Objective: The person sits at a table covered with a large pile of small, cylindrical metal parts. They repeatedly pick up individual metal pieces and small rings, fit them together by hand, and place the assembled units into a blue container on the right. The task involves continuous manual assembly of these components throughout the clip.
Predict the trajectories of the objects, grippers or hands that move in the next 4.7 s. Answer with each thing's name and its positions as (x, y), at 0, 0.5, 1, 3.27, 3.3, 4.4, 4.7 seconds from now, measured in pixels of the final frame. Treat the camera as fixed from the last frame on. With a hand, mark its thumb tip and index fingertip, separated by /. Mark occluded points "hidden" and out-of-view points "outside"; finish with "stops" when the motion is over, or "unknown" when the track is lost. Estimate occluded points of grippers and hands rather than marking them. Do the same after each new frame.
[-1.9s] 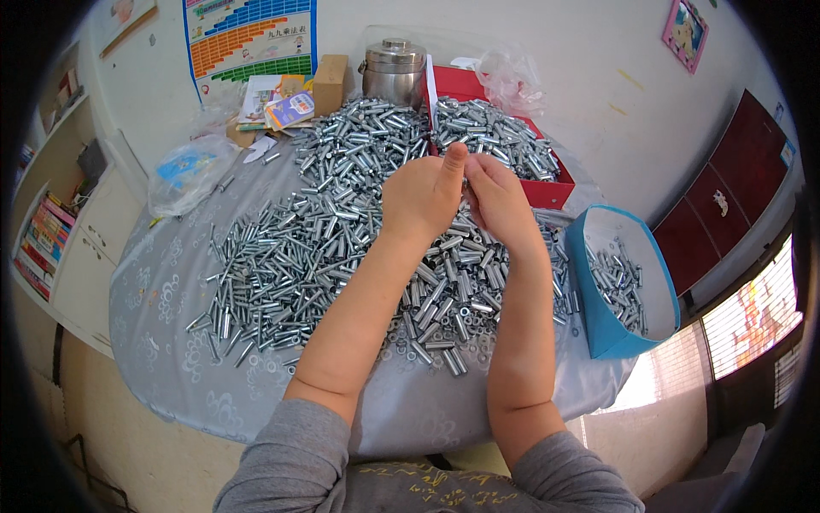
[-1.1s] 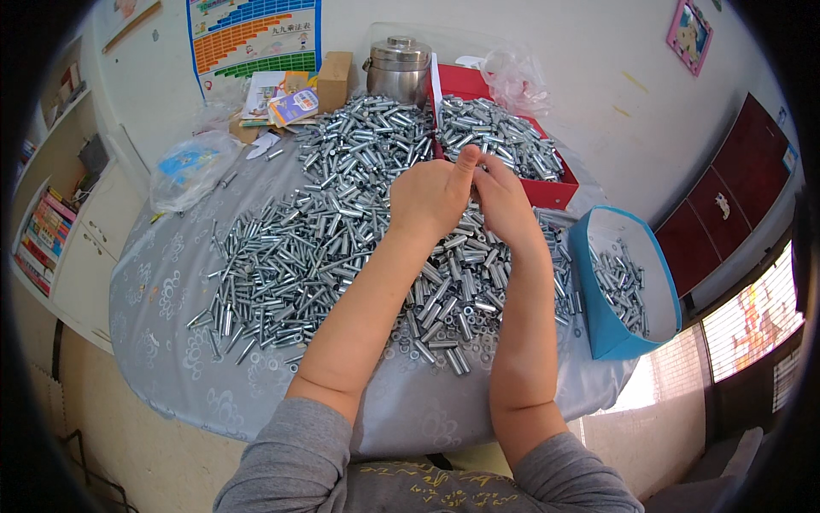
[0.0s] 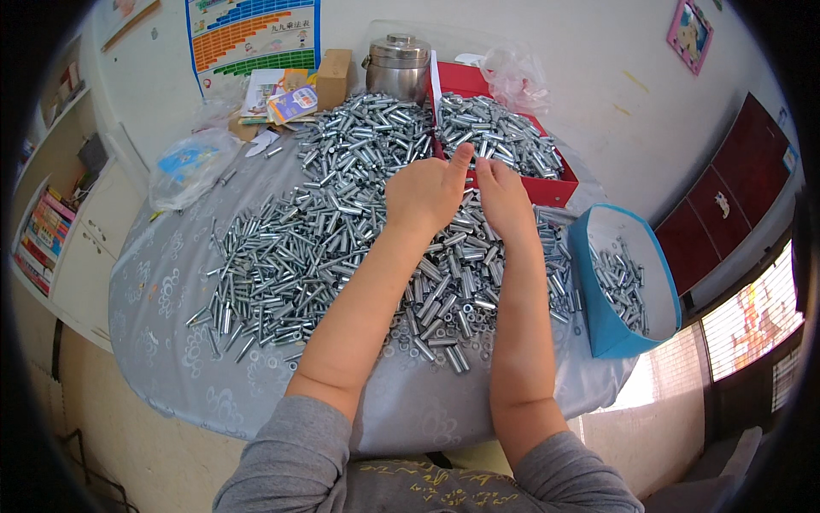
left hand: (469, 147)/(448, 197) (478, 156)/(453, 199) (471, 150)/(441, 181) (482, 149)/(452, 120) (481, 148)/(452, 121) (492, 161)/(458, 142) (491, 159)/(457, 147)
right hand: (481, 159)/(481, 172) (479, 171)/(480, 194) (479, 177)/(478, 193) (475, 153)/(462, 164) (477, 156)/(465, 163) (477, 166)/(465, 154) (479, 163)/(467, 159)

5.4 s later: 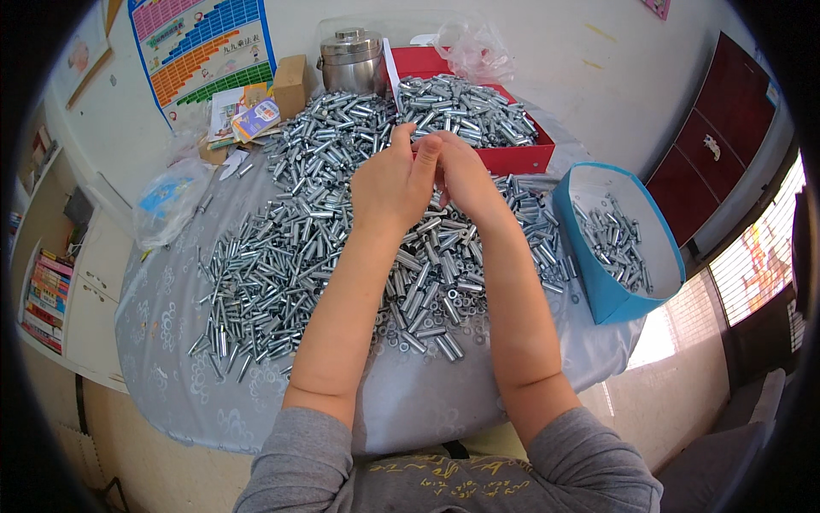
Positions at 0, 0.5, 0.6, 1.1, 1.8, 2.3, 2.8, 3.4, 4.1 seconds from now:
silver expansion bolt with sleeve: hidden hidden hidden hidden hidden hidden (506, 157) (426, 144) (411, 136)
left hand: (433, 136)/(410, 130) (431, 135)/(401, 133) (431, 135)/(402, 132) (429, 133)/(403, 133) (430, 153)/(380, 153) (439, 152)/(410, 168) (448, 138)/(437, 117) (454, 143)/(417, 115) (394, 125)/(399, 122)
right hand: (430, 149)/(414, 159) (447, 141)/(452, 154) (434, 142)/(430, 165) (451, 147)/(449, 162) (535, 177)/(543, 171) (597, 261)/(600, 248) (515, 149)/(508, 151) (431, 137)/(421, 153) (414, 146)/(414, 156)

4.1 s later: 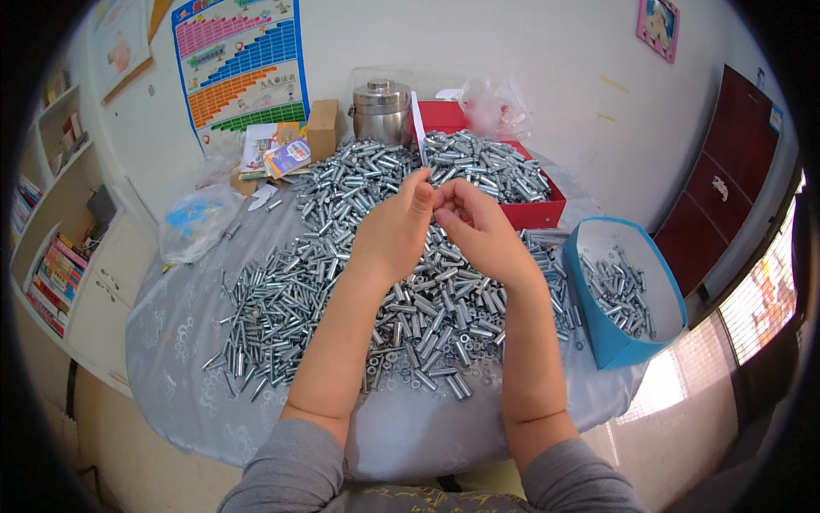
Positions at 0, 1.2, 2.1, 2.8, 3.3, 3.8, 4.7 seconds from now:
silver expansion bolt with sleeve: (436, 192) (439, 179) (361, 115) hidden hidden (444, 206) hidden
left hand: (423, 183)/(424, 178) (453, 169)/(427, 168) (318, 38)/(382, 88) (348, 94)/(395, 122) (361, 146)/(398, 160) (431, 186)/(426, 203) (424, 187)/(429, 202)
right hand: (438, 201)/(437, 210) (447, 194)/(446, 202) (358, 328)/(354, 310) (349, 379)/(331, 376) (471, 219)/(458, 213) (459, 166)/(454, 173) (428, 204)/(422, 216)

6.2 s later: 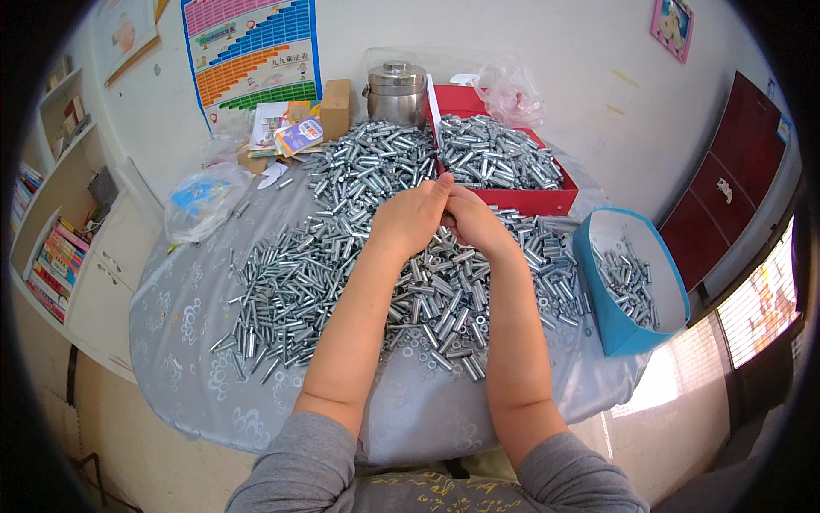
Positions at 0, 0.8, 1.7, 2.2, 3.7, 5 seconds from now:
left hand: (447, 175)/(437, 200) (443, 173)/(433, 193) (446, 176)/(432, 201) (446, 175)/(430, 202) (469, 193)/(442, 215) (400, 170)/(437, 195)
right hand: (440, 194)/(432, 205) (441, 201)/(432, 204) (460, 193)/(464, 200) (471, 192)/(471, 199) (621, 245)/(626, 241) (472, 165)/(474, 184)

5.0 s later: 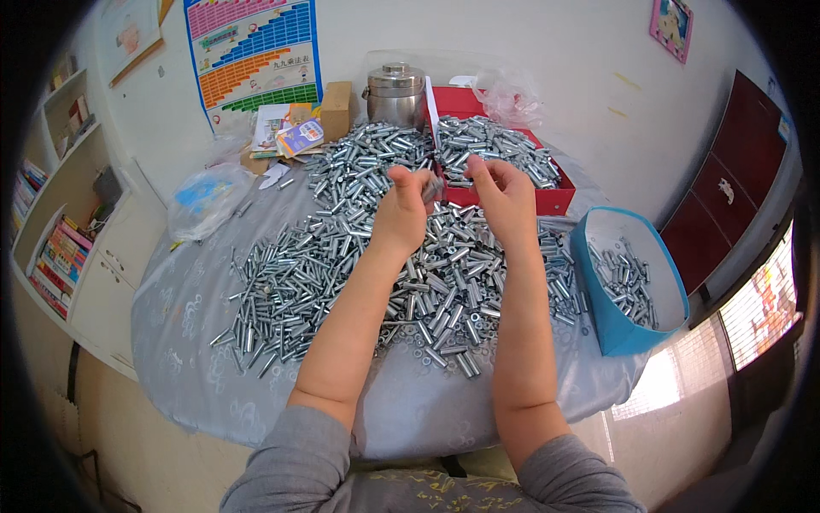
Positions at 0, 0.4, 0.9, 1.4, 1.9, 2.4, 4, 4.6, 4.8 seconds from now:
silver expansion bolt with sleeve: (432, 187) (450, 184) (453, 181) hidden hidden hidden (448, 191) (450, 201) (450, 204)
left hand: (395, 167)/(434, 192) (445, 188)/(446, 181) (447, 182)/(442, 180) (447, 182)/(437, 178) (450, 185)/(440, 176) (452, 185)/(439, 177) (459, 188)/(439, 186) (452, 183)/(430, 182) (464, 195)/(431, 198)
right hand: (467, 163)/(470, 181) (448, 188)/(449, 199) (458, 186)/(450, 185) (457, 196)/(448, 200) (455, 194)/(450, 201) (455, 199)/(449, 204) (451, 198)/(447, 199) (440, 211)/(443, 232) (449, 216)/(451, 234)

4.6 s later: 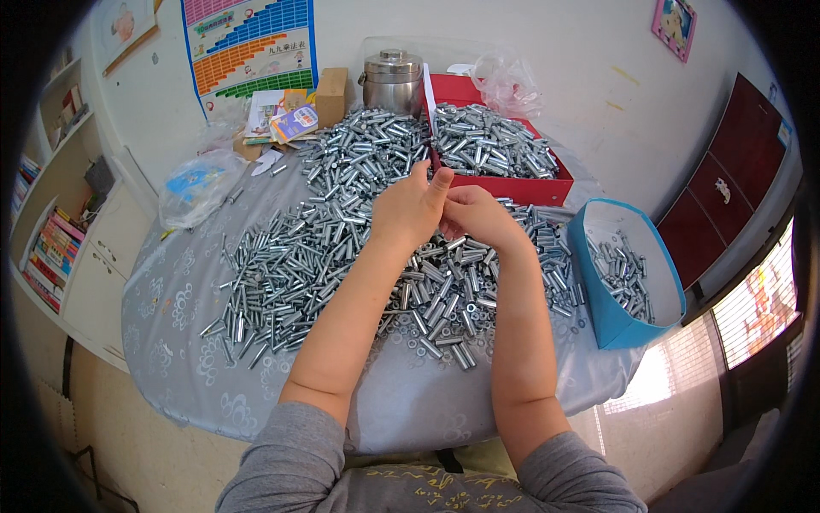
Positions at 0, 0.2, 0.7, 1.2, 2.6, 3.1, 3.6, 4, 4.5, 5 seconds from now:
left hand: (450, 169)/(426, 169) (462, 182)/(426, 185) (445, 170)/(413, 176) (461, 181)/(426, 191) (441, 166)/(424, 186) (454, 170)/(435, 191) (464, 176)/(450, 195) (465, 177)/(445, 201) (462, 171)/(445, 197) (445, 155)/(457, 161)
right hand: (436, 198)/(439, 220) (446, 203)/(446, 222) (458, 202)/(462, 216) (440, 208)/(438, 220) (596, 258)/(601, 253) (608, 252)/(610, 251) (612, 259)/(619, 249) (602, 250)/(610, 246) (628, 230)/(626, 235) (496, 157)/(481, 158)

